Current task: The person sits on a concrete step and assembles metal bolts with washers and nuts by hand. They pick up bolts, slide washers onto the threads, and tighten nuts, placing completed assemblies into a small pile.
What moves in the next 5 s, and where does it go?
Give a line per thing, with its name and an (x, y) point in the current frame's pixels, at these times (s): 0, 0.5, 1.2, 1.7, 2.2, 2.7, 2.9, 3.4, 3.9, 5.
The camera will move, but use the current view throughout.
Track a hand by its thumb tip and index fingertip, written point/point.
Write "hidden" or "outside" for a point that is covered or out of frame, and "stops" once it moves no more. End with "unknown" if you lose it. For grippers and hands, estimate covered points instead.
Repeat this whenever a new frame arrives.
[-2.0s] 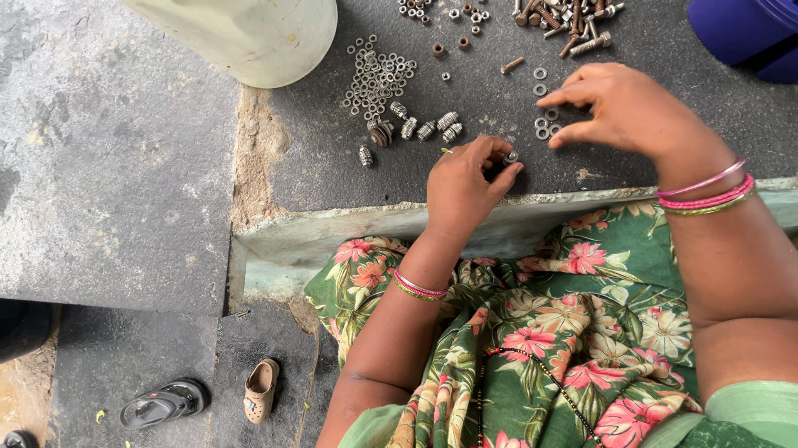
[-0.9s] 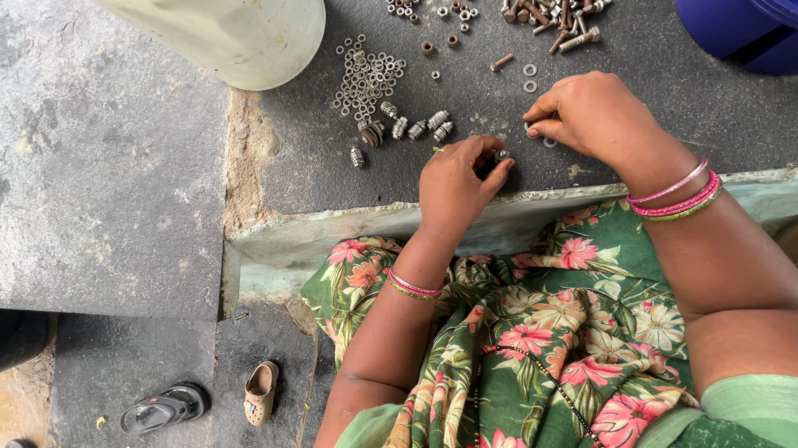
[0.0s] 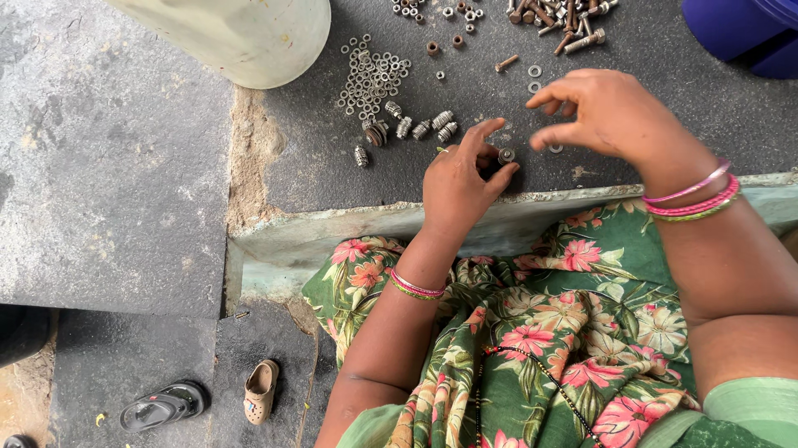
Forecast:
bolt stacked with washers: (506, 156) (506, 154) (507, 153) (506, 154) (505, 155) (506, 156) (504, 156) (507, 154) (504, 154) (489, 160)
flat steel washer: (535, 71) (535, 71) (535, 71) (535, 71) (534, 74) (506, 151) hidden hidden hidden hidden
left hand: (514, 167)/(500, 124) (515, 162)/(505, 144) (515, 165)/(505, 138) (516, 162)/(506, 145) (516, 162)/(505, 146) (514, 170)/(494, 114) (513, 169)/(495, 110) (513, 171)/(497, 112) (511, 169)/(498, 113) (493, 168)/(487, 143)
right hand: (536, 142)/(536, 109) (544, 139)/(555, 119) (514, 106)/(517, 103) (543, 97)/(540, 82) (529, 85)/(535, 60) (512, 150)/(510, 144) (508, 153)/(507, 140) (517, 139)/(511, 130) (514, 158)/(513, 130) (507, 165)/(497, 149)

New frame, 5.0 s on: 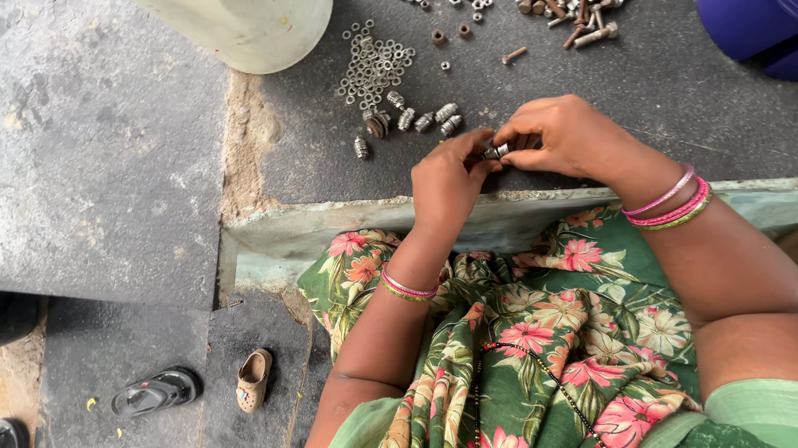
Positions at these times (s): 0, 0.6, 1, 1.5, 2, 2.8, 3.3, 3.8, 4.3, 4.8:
bolt stacked with washers: (491, 153) (480, 127) (477, 118) (478, 128) (489, 135) (494, 135) (460, 129) (435, 125) (446, 123) (460, 121)
short stack of steel washers: (503, 149) (547, 109) hidden hidden hidden hidden hidden hidden hidden hidden
small steel nut: hidden hidden hidden hidden (495, 136) hidden hidden hidden hidden (460, 118)
left hand: (495, 162)/(490, 135) (482, 143)/(472, 115) (483, 134)/(471, 106) (482, 139)/(472, 112) (488, 144)/(468, 116) (489, 148)/(470, 121) (472, 148)/(446, 131) (432, 142)/(427, 140) (438, 136)/(404, 122) (458, 132)/(428, 119)
right hand: (510, 159)/(500, 142) (542, 122)/(546, 97) (470, 79)/(451, 48) (516, 111)/(508, 95) (513, 140)/(502, 130) (504, 150)/(524, 116) (517, 148)/(511, 122) (503, 153)/(527, 135) (476, 156)/(456, 112) (500, 156)/(476, 111)

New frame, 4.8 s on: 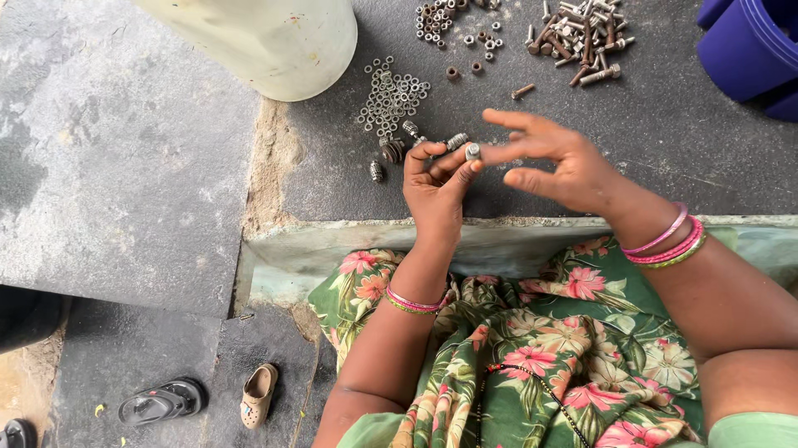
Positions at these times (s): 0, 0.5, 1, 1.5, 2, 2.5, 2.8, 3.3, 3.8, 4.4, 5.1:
bolt stacked with washers: (473, 152) (490, 156) (493, 156) (494, 157) hidden hidden hidden hidden hidden hidden hidden
small steel nut: (473, 149) (498, 155) (501, 155) (502, 154) hidden hidden hidden hidden hidden hidden hidden
bunch of bolt and washer assemblies: (407, 148) (407, 148) (407, 148) (407, 148) (431, 145) (419, 149) (402, 153) (386, 151) (363, 149) (338, 148) (322, 156)
left hand: (470, 162)/(442, 149) (485, 167)/(460, 154) (489, 166)/(468, 162) (488, 166)/(470, 163) (465, 149)/(433, 122) (458, 154)/(437, 134) (430, 160)/(409, 146) (424, 155)/(406, 137) (423, 140)/(415, 129) (353, 137)/(338, 134) (339, 130)/(330, 127)
right hand: (507, 187)/(486, 144) (506, 162)/(504, 145) (505, 163)/(516, 147) (507, 165)/(514, 151) (530, 125)/(544, 122) (589, 70)/(582, 60) (563, 80)/(554, 65) (505, 113)/(503, 104) (520, 115)/(515, 107) (537, 104)/(521, 95) (527, 105)/(526, 92)

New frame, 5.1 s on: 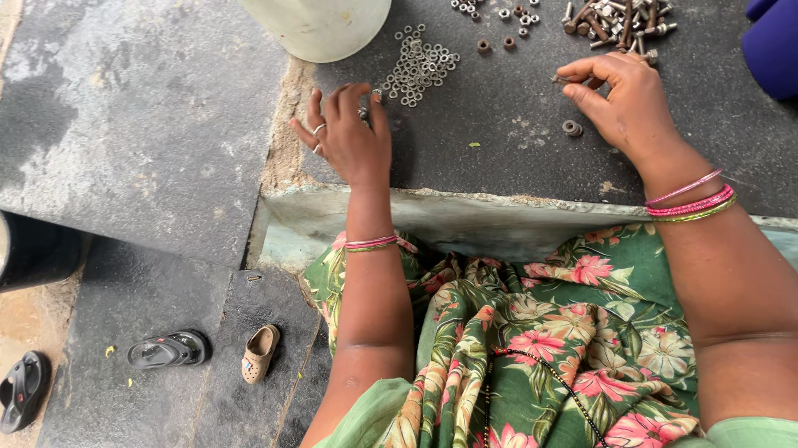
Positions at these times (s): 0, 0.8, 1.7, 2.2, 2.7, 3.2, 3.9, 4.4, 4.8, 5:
rusty bolt: (561, 78) (525, 129) (530, 133) (531, 130) (529, 134) (528, 137) (517, 137) (526, 141) stops
short stack of steel washers: (571, 128) hidden (585, 143) (549, 132) (539, 133) (528, 141) hidden hidden hidden hidden
small steel nut: hidden hidden hidden hidden hidden hidden hidden (555, 118) (528, 142) (528, 140)
bunch of bolt and washer assemblies: (350, 122) (358, 137) stops
left hand: (371, 96)/(363, 92) (522, 142)/(520, 125) (524, 141)/(523, 125) (523, 138)/(523, 123) (522, 140)/(519, 125) (527, 151)/(524, 111) (527, 143)/(526, 121) (530, 154)/(528, 129) (526, 157)/(526, 136) (523, 155)/(525, 138)
right hand: (567, 93)/(568, 79) (562, 138)/(557, 109) (584, 150)/(579, 132) (559, 128)/(549, 122) (551, 125)/(537, 122) (538, 123)/(535, 122) (551, 16)/(543, 14) (557, 125)/(559, 110) (542, 153)/(530, 140) (542, 153)/(529, 147)

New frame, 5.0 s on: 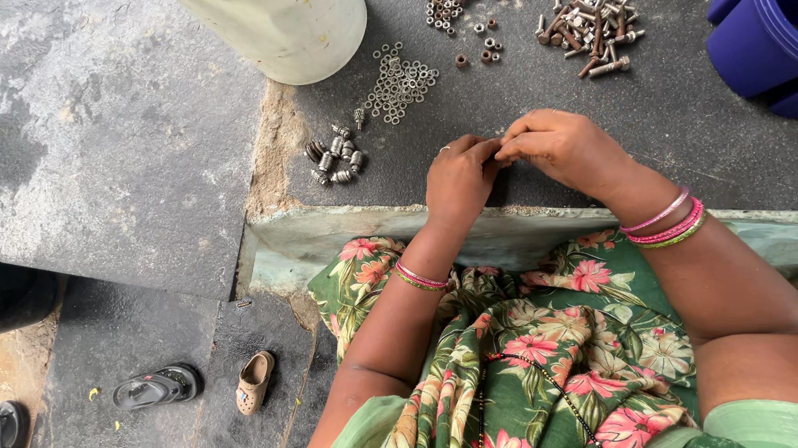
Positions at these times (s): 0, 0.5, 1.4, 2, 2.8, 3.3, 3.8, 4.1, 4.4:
rusty bolt: (503, 152) (503, 146) (502, 148) (502, 149) (499, 148) (500, 148) (500, 149) (500, 149) (472, 134)
left hand: (499, 159)/(499, 144) (505, 158)/(498, 141) (500, 156)/(497, 133) (499, 160)/(488, 112) (501, 158)/(488, 111) (500, 159)/(487, 112) (501, 160)/(487, 111) (499, 159)/(487, 110) (481, 141)/(471, 110)
right hand: (516, 157)/(504, 152) (506, 151)/(507, 136) (500, 147)/(512, 136) (517, 147)/(514, 133) (506, 155)/(512, 134) (509, 152)/(513, 136) (510, 153)/(507, 128) (508, 151)/(511, 133) (507, 107)/(520, 89)

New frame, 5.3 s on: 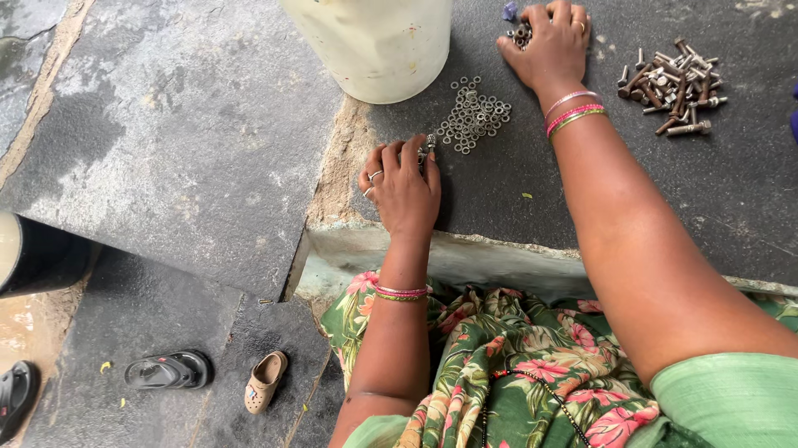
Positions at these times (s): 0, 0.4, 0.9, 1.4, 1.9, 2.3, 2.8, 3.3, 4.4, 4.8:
pile of assorted nuts: (526, 34) (525, 28) (526, 16) (548, 59) (600, 155) (608, 163) stops
pile of small silver washers: (473, 116) (473, 116) (473, 116) (473, 116) (473, 116) (473, 116) (473, 116) (465, 113) (481, 167) (492, 163)
small dark nut: hidden hidden hidden hidden hidden outside (525, 14) (565, 107) stops
left hand: (430, 157)/(419, 139) (430, 157)/(420, 139) (430, 157)/(421, 138) (430, 156)/(424, 139) (439, 166)/(436, 140) (429, 159)/(423, 133) (430, 150)/(423, 125) (426, 144)/(422, 132) (433, 152)/(430, 133) (438, 161)/(437, 140)
right hand: (504, 44)/(527, 21) (497, 37)/(534, 7) (510, 21)/(522, 11) (528, 59)/(542, 48) (574, 160)/(586, 141) (533, 53)/(534, 17) (538, 38)/(539, 28) (432, 144)/(459, 65) (471, 193)/(458, 154) (478, 184)/(490, 140)

